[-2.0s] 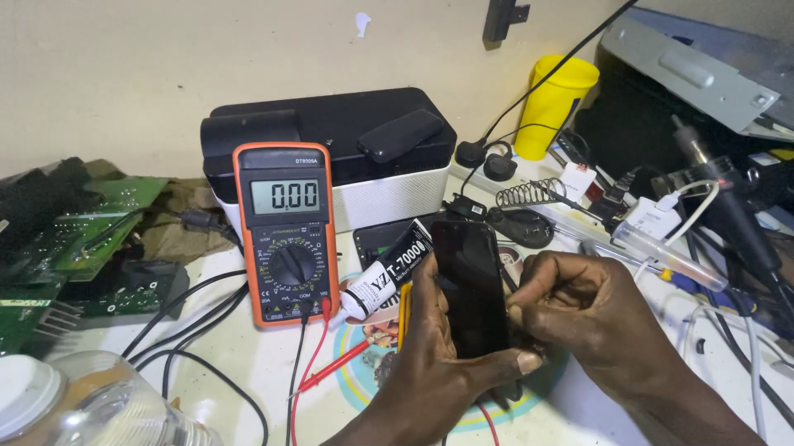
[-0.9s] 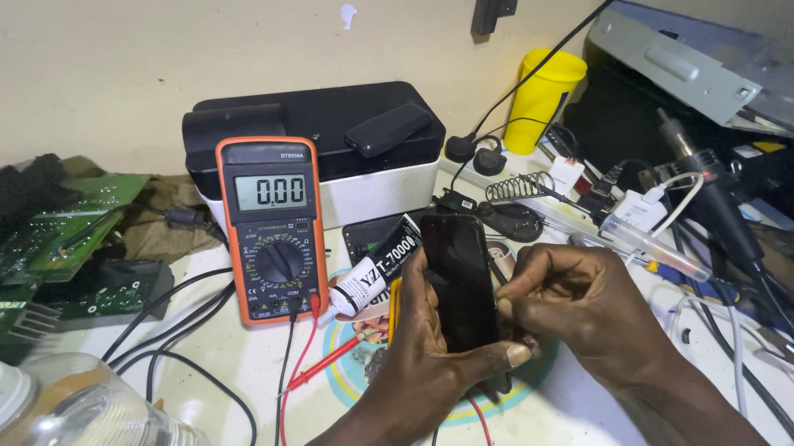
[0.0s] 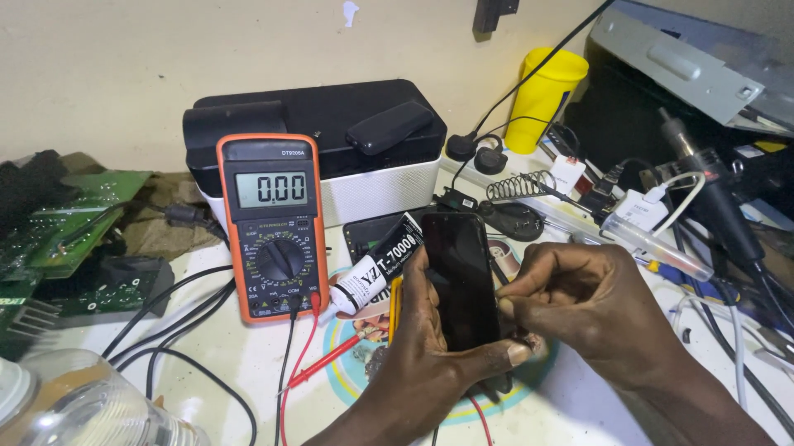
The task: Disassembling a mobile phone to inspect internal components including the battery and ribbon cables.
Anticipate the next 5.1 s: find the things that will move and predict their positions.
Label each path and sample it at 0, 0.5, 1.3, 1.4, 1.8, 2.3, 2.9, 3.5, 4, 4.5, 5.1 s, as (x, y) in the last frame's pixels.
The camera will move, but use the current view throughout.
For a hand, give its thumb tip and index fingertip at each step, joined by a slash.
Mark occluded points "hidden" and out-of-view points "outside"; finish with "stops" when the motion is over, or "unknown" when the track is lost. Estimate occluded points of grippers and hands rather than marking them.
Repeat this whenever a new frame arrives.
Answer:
black smartphone with back cover removed: (463, 292) (462, 292) (463, 293) (465, 293) (464, 292) (465, 293) (463, 291) (462, 292) (457, 280) (462, 292) (491, 282)
left hand: (522, 347)/(431, 239) (521, 347)/(431, 239) (523, 351)/(435, 241) (522, 350)/(434, 239) (522, 351)/(433, 240) (524, 352)/(437, 239) (522, 348)/(436, 241) (522, 349)/(430, 243) (484, 301)/(436, 245) (419, 248)/(453, 221) (405, 243)/(473, 250)
right hand: (502, 308)/(508, 303) (501, 313)/(508, 306) (503, 312)/(511, 308) (504, 312)/(512, 308) (501, 313)/(507, 308) (503, 315)/(511, 310) (500, 315)/(509, 304) (501, 317)/(509, 306) (516, 275)/(523, 278) (497, 254)/(505, 296) (553, 226)/(549, 254)

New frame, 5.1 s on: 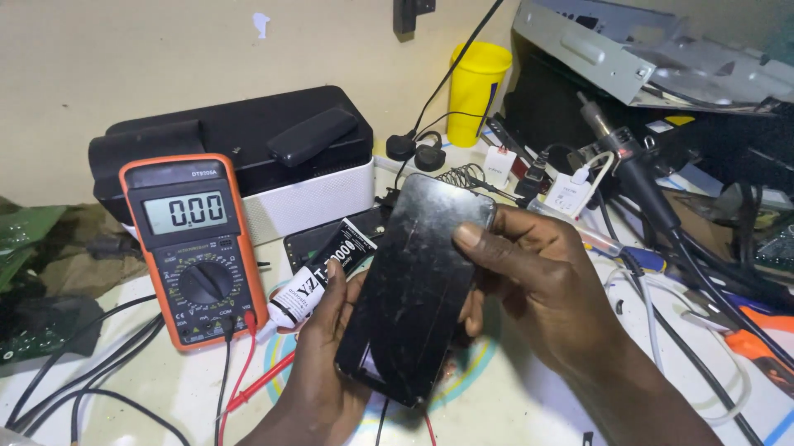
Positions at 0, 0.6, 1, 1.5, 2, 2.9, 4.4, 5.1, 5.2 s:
black smartphone with back cover removed: (416, 290) (439, 255) (386, 234) (415, 183) (405, 189) (382, 181) (352, 180) (362, 183) (371, 180)
left hand: (331, 260)/(405, 257) (432, 327)/(435, 294) (366, 277)/(397, 259) (386, 283)/(408, 277) (380, 257)/(388, 239) (363, 252)/(362, 239) (358, 253)/(353, 234) (354, 251)/(356, 226) (353, 251)/(357, 225)
right hand: (461, 231)/(465, 257) (476, 217)/(483, 247) (412, 271)/(402, 277) (432, 204)/(435, 223) (420, 245)/(423, 208) (393, 269)/(402, 204) (412, 287)/(395, 227) (404, 257)/(403, 263) (405, 254)/(404, 262)

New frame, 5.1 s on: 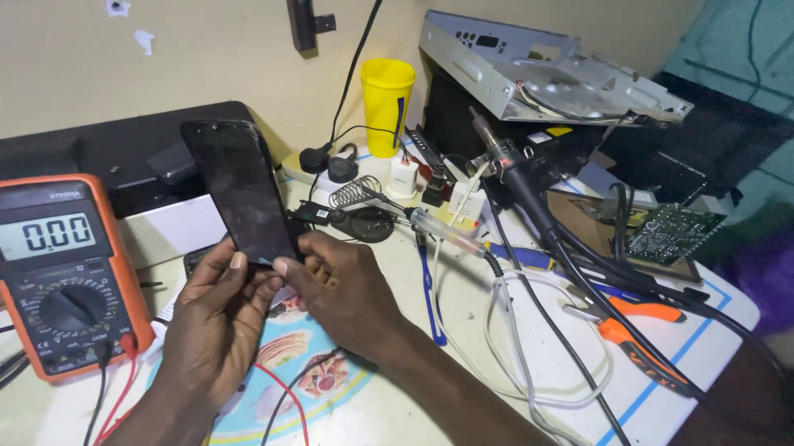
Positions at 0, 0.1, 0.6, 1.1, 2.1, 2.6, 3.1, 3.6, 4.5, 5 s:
black smartphone with back cover removed: (242, 193) (252, 190) (269, 192) (282, 194) (258, 194) (279, 196) (289, 198) (289, 199) (285, 201) (282, 203)
left hand: (244, 260)/(249, 235) (243, 260)/(250, 234) (273, 269)/(267, 248) (275, 275)/(270, 246) (265, 275)/(261, 248) (269, 274)/(266, 246) (276, 277)/(273, 248) (275, 276)/(271, 249) (279, 275)/(269, 251) (272, 273)/(267, 253)
right hand: (277, 263)/(283, 269) (277, 261)/(284, 268) (300, 245)/(301, 253) (314, 248)/(301, 244) (299, 247)/(283, 198) (307, 247)/(302, 237) (309, 249)/(306, 243) (309, 250)/(308, 242) (304, 252)/(304, 250) (304, 264)/(305, 259)

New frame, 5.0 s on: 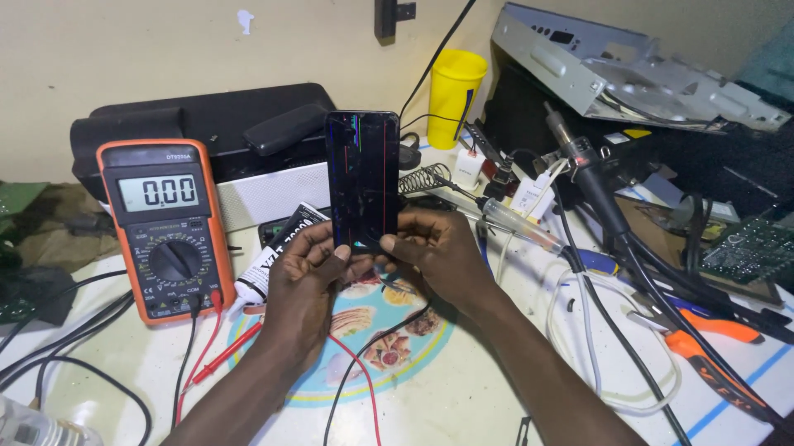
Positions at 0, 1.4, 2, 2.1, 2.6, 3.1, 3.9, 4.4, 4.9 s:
black smartphone with back cover removed: (363, 183) (355, 183) (360, 181) (360, 181) (359, 182) (362, 186) (336, 215) (332, 233) (331, 236)
left hand: (348, 249)/(343, 230) (359, 268)/(337, 217) (354, 267)/(342, 213) (345, 255)/(341, 212) (363, 268)/(341, 213) (357, 261)/(339, 221) (315, 227)/(345, 194) (289, 209)/(366, 211) (289, 212)/(360, 215)
right hand: (381, 243)/(380, 239) (372, 245)/(369, 237) (375, 240)/(373, 231) (375, 241)/(374, 232) (375, 241)/(375, 234) (384, 216)/(369, 210) (328, 268)/(343, 234) (373, 228)/(371, 219) (372, 252)/(374, 237)

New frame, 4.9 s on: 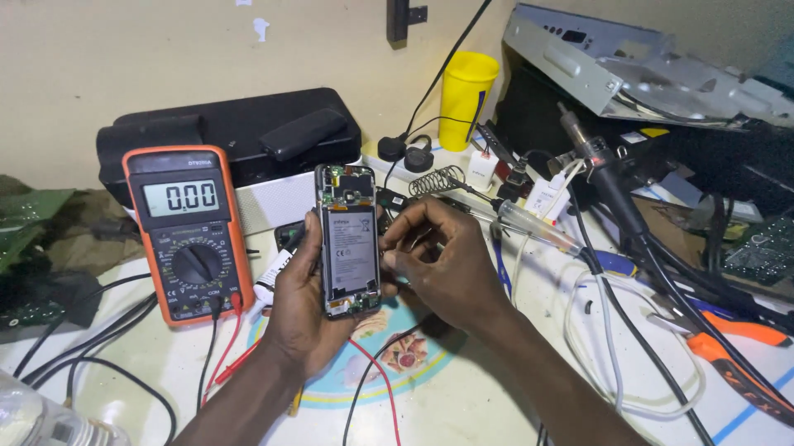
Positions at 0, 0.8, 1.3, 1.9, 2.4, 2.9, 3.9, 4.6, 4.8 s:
black smartphone with back cover removed: (349, 240) (384, 258) (384, 261) (386, 260) (389, 259) (388, 261) (388, 261) (375, 256) (353, 251)
left hand: (308, 216)/(377, 218) (364, 236)/(416, 258) (365, 241)/(416, 267) (363, 238)/(414, 272) (366, 240)/(408, 290) (366, 240)/(408, 291) (362, 240)/(419, 274) (344, 230)/(407, 239) (320, 223)/(397, 239)
right hand: (390, 256)/(392, 241) (397, 229)/(421, 231) (416, 243)/(413, 238) (399, 231)/(422, 228) (411, 237)/(415, 239) (414, 239)/(417, 235) (394, 232)/(406, 216) (390, 234)/(398, 219) (416, 247)/(418, 239)

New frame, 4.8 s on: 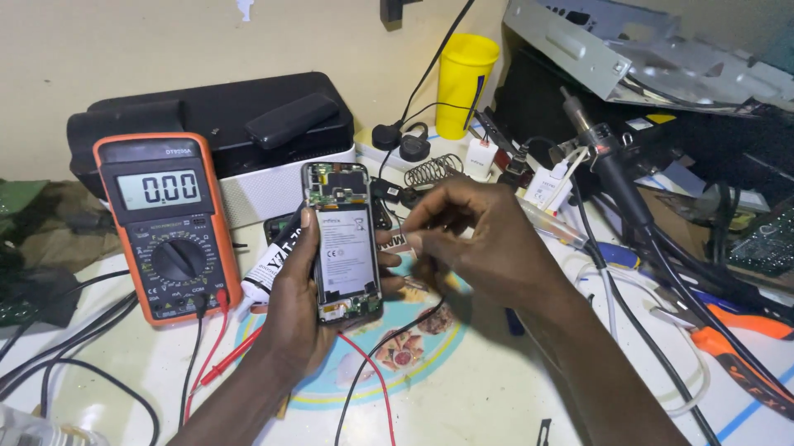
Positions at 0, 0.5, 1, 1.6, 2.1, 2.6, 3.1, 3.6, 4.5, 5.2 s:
black smartphone with back cover removed: (342, 244) (332, 243) (345, 249) (380, 268) (383, 269) (373, 264) (362, 255) (336, 248) (332, 247) (328, 246)
left hand: (307, 215)/(390, 231) (354, 239)/(370, 219) (372, 252)/(373, 227) (400, 291)/(408, 253) (399, 299)/(410, 263) (396, 275)/(398, 244) (396, 281)/(382, 242) (371, 265)/(363, 231) (316, 213)/(375, 229) (284, 209)/(376, 231)
right hand: (409, 240)/(411, 232) (416, 285)/(411, 296) (409, 237)/(410, 229) (441, 245)/(424, 231) (435, 244)/(423, 228) (397, 233)/(388, 217) (379, 239)/(374, 222) (404, 236)/(398, 230) (410, 309)/(399, 281) (404, 312)/(396, 287)

